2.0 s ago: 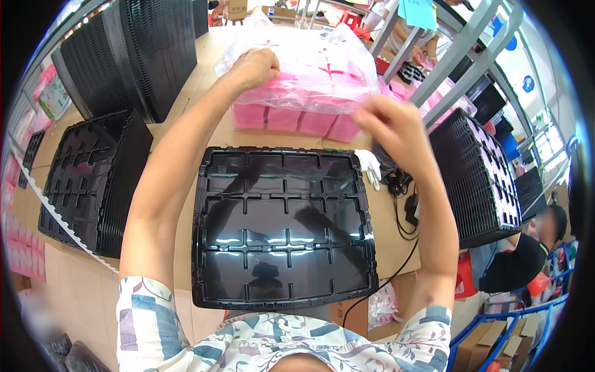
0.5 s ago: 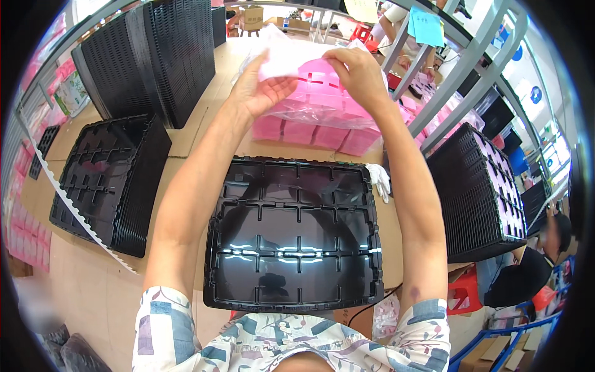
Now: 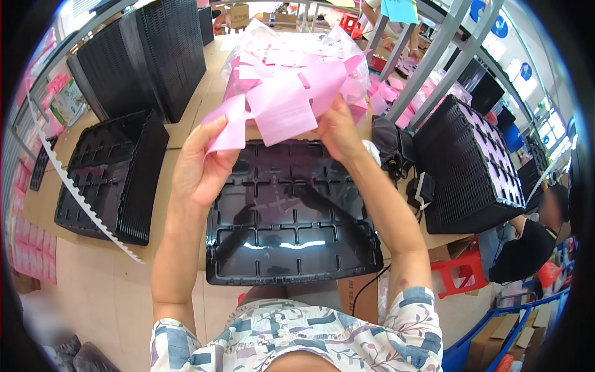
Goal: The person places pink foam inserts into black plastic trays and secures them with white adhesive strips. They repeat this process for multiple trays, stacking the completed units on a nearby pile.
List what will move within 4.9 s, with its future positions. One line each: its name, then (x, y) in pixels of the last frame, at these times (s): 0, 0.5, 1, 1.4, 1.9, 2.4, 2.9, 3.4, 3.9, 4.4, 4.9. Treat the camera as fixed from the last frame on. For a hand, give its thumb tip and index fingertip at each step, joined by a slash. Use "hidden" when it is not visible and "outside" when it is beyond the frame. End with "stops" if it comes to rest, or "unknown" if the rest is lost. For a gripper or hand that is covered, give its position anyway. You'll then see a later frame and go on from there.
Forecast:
pink foam sheet with cross cutouts: (288, 79) (295, 127) (294, 189) (293, 202) stops
left hand: (216, 119)/(231, 107) (237, 187)/(234, 161) (237, 233)/(221, 204) (225, 251)/(214, 223) (225, 249)/(217, 224) (226, 248)/(220, 229) (221, 247)/(217, 234) (220, 248)/(217, 236) (253, 290)/(237, 257) (263, 297)/(247, 255) (259, 210)/(247, 171)
right hand: (315, 104)/(305, 91) (388, 160)/(372, 159) (373, 224)/(371, 229) (371, 242)/(378, 248) (372, 243)/(380, 248) (373, 244)/(381, 249) (370, 246)/(377, 251) (370, 246)/(378, 248) (352, 279)/(364, 251) (353, 277)/(363, 247) (353, 204)/(356, 184)

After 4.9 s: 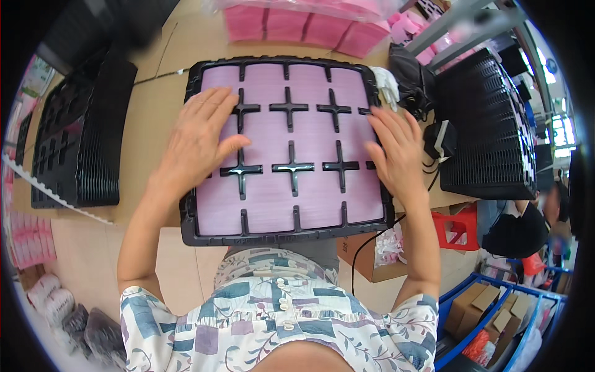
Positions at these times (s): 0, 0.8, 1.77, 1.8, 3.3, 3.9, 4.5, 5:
pink foam sheet with cross cutouts: (290, 139) (290, 139) (288, 129) (290, 127) (501, 117) (525, 133) (524, 128) (524, 128)
black plastic tray: (290, 143) (290, 143) (289, 134) (291, 133) (497, 120) (522, 135) (520, 129) (520, 129)
long white notched adhesive strip: (48, 191) (48, 191) (48, 191) (48, 191) (48, 191) (48, 191) (48, 191) (59, 172)
left hand: (247, 145)/(232, 95) (238, 118)/(226, 83) (216, 101)/(213, 88) (216, 100)/(213, 87) (463, 131)/(466, 77) (416, 176)/(417, 119) (97, 202)/(81, 198) (110, 195)/(101, 191)
right hand: (367, 144)/(374, 120) (353, 101)/(358, 86) (373, 96)/(372, 83) (376, 95)/(375, 82) (525, 222)/(529, 210) (517, 160)/(520, 151) (519, 152)/(522, 143) (450, 172)/(456, 152)

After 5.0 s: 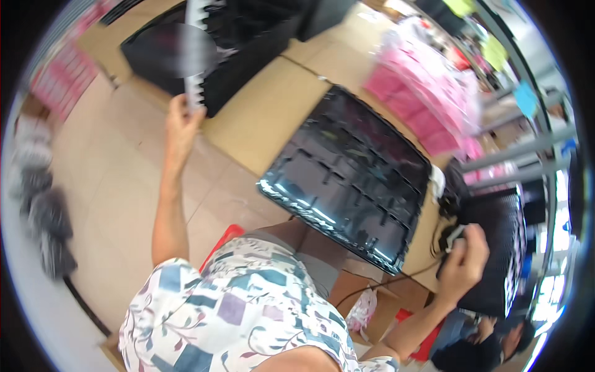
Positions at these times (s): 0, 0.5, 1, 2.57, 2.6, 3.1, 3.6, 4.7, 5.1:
long white notched adhesive strip: (194, 46) (251, 101) (222, 118) (217, 118) (222, 120) (255, 121) (269, 124) (255, 120) (265, 118)
small white adhesive tab: hidden (252, 191) (256, 192) (312, 176) (309, 180) (293, 183) (292, 181) hidden hidden
left hand: (201, 108)/(192, 99) (249, 156)/(245, 159) (230, 136)/(239, 139) (227, 173)/(237, 174) (218, 179)/(230, 181) (263, 176)/(274, 172) (268, 181)/(278, 175) (279, 180)/(285, 174) (282, 164)/(285, 164)
right hand: (461, 241)/(470, 228) (254, 192)/(260, 170) (260, 196)/(259, 181) (314, 177)/(315, 177) (315, 178)/(316, 178) (297, 180)/(305, 179) (303, 178)/(307, 179) (299, 181)/(298, 166) (292, 183)/(296, 180)

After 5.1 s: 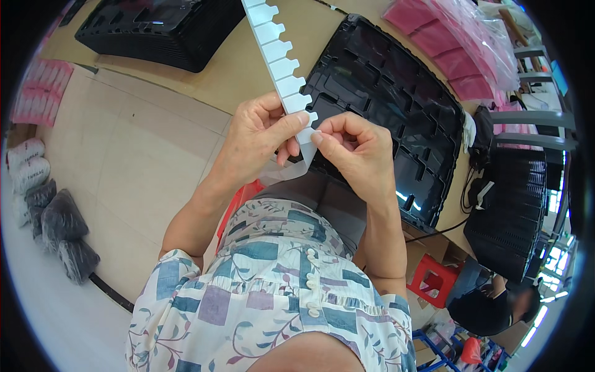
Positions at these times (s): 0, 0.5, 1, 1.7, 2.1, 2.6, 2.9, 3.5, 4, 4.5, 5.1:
long white notched adhesive strip: (277, 60) (241, 48) (261, 26) (247, 31) (244, 34) (276, 30) (282, 40) (276, 41) (247, 59) (219, 58) (222, 69)
small white adhesive tab: (306, 137) (344, 134) (363, 42) (359, 42) hidden hidden hidden hidden hidden hidden hidden
small white adhesive tab: hidden hidden hidden hidden hidden hidden (335, 119) (332, 162) (455, 120) (445, 114) (444, 112)
left hand: (304, 117)/(308, 117) (304, 119)/(307, 109) (317, 129)/(321, 124) (310, 130)/(317, 119) (310, 131)/(316, 118) (320, 117)/(325, 107) (325, 116)/(330, 109) (332, 111)/(335, 110) (342, 174)/(344, 172) (341, 167)/(334, 169) (341, 164)/(333, 166)
right hand: (318, 140)/(323, 135) (355, 128)/(355, 131) (371, 38)/(373, 37) (364, 38)/(370, 37) (359, 44)/(363, 43) (382, 100)/(381, 104) (342, 123)/(345, 120) (342, 163)/(348, 164) (461, 118)/(461, 121) (450, 110)/(452, 110) (450, 111)/(453, 111)

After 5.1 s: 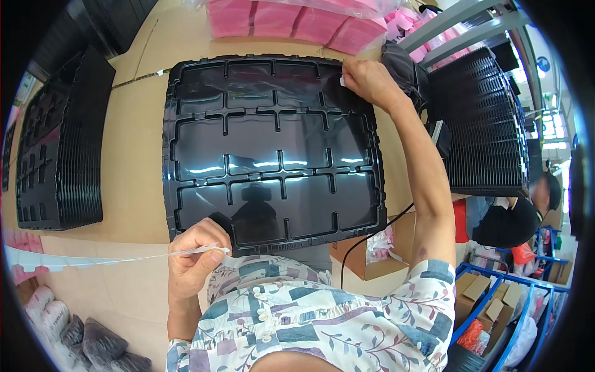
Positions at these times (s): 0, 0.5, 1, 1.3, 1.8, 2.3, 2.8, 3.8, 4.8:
long white notched adhesive strip: (93, 259) (93, 254) (95, 243) (99, 249) (102, 263) (96, 243) (92, 242) (95, 248) (142, 178)
left hand: (223, 251)/(220, 254) (219, 251)/(212, 253) (213, 247)/(210, 246) (212, 249)/(208, 249) (213, 252)/(211, 252) (209, 247)/(205, 245) (201, 245)/(196, 245) (201, 247)/(197, 248) (241, 239)/(233, 222)
right hand: (347, 76)/(351, 73) (341, 79)/(347, 76) (353, 77)/(355, 76) (347, 78)/(350, 77) (345, 77)/(350, 75) (341, 81)/(347, 79) (344, 89)/(349, 85) (340, 94)/(343, 90) (277, 215)/(271, 228)

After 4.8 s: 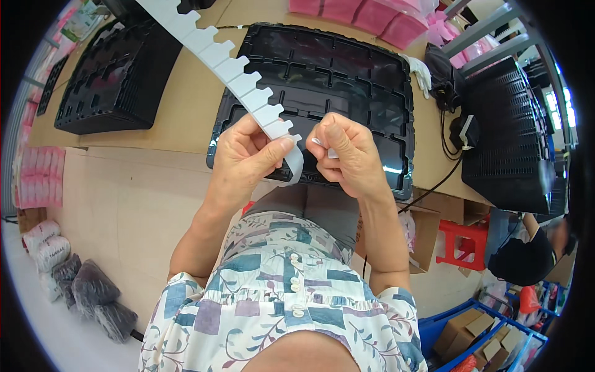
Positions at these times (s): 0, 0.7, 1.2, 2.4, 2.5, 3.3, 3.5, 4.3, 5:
long white notched adhesive strip: (225, 67) (229, 77) (242, 79) (212, 90) (212, 90) (211, 103) (165, 93) (70, 65) (70, 65)
small white adhesive tab: (292, 140) (292, 146) (305, 149) (386, 168) (386, 168) (386, 173) (386, 173) hidden hidden
left hand: (290, 142)/(286, 128) (282, 136)/(289, 133) (289, 130)/(298, 129) (284, 159)/(288, 155) (284, 158)/(287, 155) (278, 155)/(283, 152) (225, 157)/(232, 136) outside outside
right hand: (328, 122)/(319, 141) (302, 148)/(307, 139) (309, 158)/(313, 156) (393, 162)/(395, 159) (393, 162)/(395, 159) (440, 195)/(440, 196) (437, 222)/(434, 223) (417, 241)/(418, 238) outside

